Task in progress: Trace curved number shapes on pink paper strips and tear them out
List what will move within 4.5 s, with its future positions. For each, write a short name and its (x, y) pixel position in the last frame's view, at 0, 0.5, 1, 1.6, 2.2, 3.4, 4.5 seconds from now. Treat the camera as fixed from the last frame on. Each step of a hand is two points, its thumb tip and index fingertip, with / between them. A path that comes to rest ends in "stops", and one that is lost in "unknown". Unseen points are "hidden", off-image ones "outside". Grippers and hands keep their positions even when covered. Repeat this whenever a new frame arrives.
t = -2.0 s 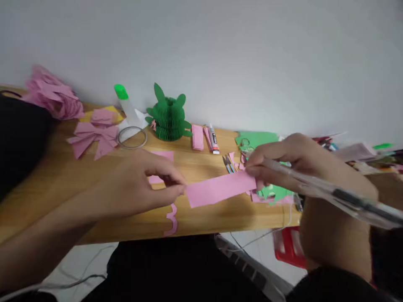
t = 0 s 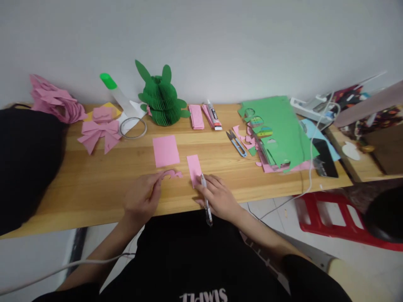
pink rectangular paper strip: (195, 171) (206, 177) (199, 169) stops
clear plastic pen: (207, 200) (241, 186) (211, 153) (234, 164) (212, 183) (214, 180) (211, 177)
pink 3-shaped paper template: (171, 174) (161, 164) (169, 156) (191, 166) (196, 167) (198, 170) (197, 170)
left hand: (159, 181)/(167, 171) (145, 174)/(150, 162) (158, 169)/(161, 160) (190, 179)/(192, 182) (190, 180)/(197, 180) (196, 180)/(199, 170) (196, 180)/(197, 171)
right hand: (195, 201)/(192, 187) (219, 174)/(229, 172) (201, 153)/(204, 149) (219, 150)/(223, 153) (205, 176)/(201, 170) (208, 174)/(205, 167) (204, 175)/(202, 166)

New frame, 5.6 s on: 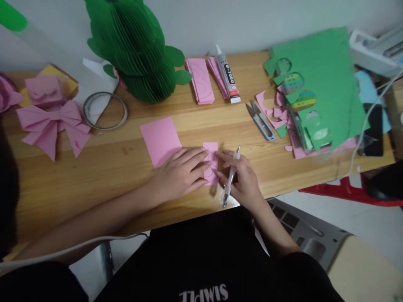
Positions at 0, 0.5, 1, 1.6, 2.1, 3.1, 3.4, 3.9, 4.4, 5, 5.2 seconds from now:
clear plastic pen: (231, 176) (230, 177) (230, 175) (252, 172) (242, 169) (236, 159) (236, 150) (237, 151) (242, 159) (245, 164) (245, 165)
right hand: (217, 172)/(217, 159) (218, 172)/(218, 164) (218, 172)/(219, 167) (235, 154)/(226, 146) (217, 161)/(218, 156) (212, 154)/(212, 149) (212, 149)/(210, 147) (212, 148)/(212, 146) (217, 153)/(217, 153) (220, 160)/(220, 157) (221, 160)/(221, 158)

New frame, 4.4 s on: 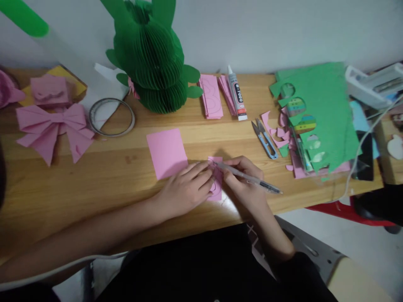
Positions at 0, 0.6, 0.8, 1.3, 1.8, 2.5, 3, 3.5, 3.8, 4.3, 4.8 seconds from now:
clear plastic pen: (248, 178) (250, 183) (250, 183) (251, 184) (253, 191) (252, 192) stops
right hand: (223, 169)/(223, 169) (225, 176)/(225, 173) (226, 176)/(225, 173) (225, 176)/(226, 174) (228, 182)/(227, 179) (228, 182)/(227, 179) (226, 187)/(225, 185) (227, 185)/(226, 184) (227, 184)/(228, 181) (226, 182)/(226, 179) (226, 181)/(227, 178)

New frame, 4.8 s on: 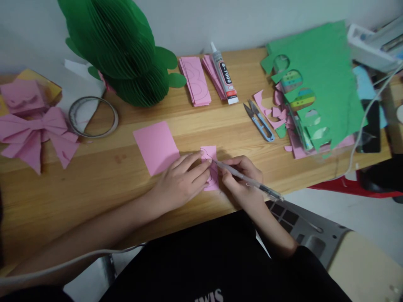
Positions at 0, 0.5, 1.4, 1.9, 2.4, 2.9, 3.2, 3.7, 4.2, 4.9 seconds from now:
clear plastic pen: (248, 180) (245, 177) (246, 184) (246, 186) (250, 194) (252, 196) stops
right hand: (221, 170)/(222, 167) (221, 169)/(221, 165) (220, 177)/(219, 175) (219, 177)/(218, 175) (225, 183)/(224, 180) (225, 183)/(224, 181) (226, 185)/(225, 182) (227, 187)/(227, 184) stops

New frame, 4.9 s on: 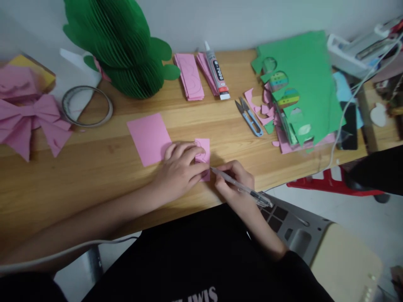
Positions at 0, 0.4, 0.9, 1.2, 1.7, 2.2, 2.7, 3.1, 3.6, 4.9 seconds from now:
clear plastic pen: (241, 187) (240, 187) (239, 193) (239, 197) (239, 193) (236, 187) (238, 178) (241, 188) (242, 191) (242, 195)
right hand: (217, 176)/(218, 176) (217, 176)/(218, 175) (218, 179)/(217, 177) (217, 181)/(217, 180) (217, 179)/(218, 177) (214, 175)/(214, 172) (214, 170)/(213, 169) (218, 178)/(217, 176) (217, 181)/(216, 179) (217, 182)/(216, 181)

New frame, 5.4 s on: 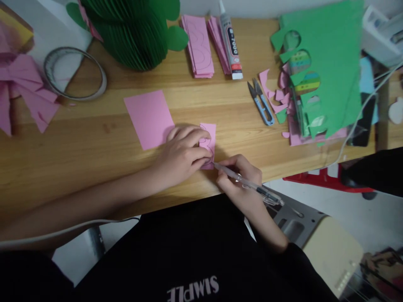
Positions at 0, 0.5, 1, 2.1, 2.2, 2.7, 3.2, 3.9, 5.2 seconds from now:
clear plastic pen: (248, 184) (249, 183) (248, 182) (248, 183) (247, 184) (243, 185) (236, 187) (236, 187) (254, 177)
right hand: (222, 173)/(220, 170) (222, 171)/(221, 169) (222, 169)/(222, 166) (222, 172)/(220, 170) (221, 173)/(219, 170) (216, 175)/(214, 172) (212, 178)/(208, 174) (213, 178)/(209, 173) (231, 161)/(231, 149)

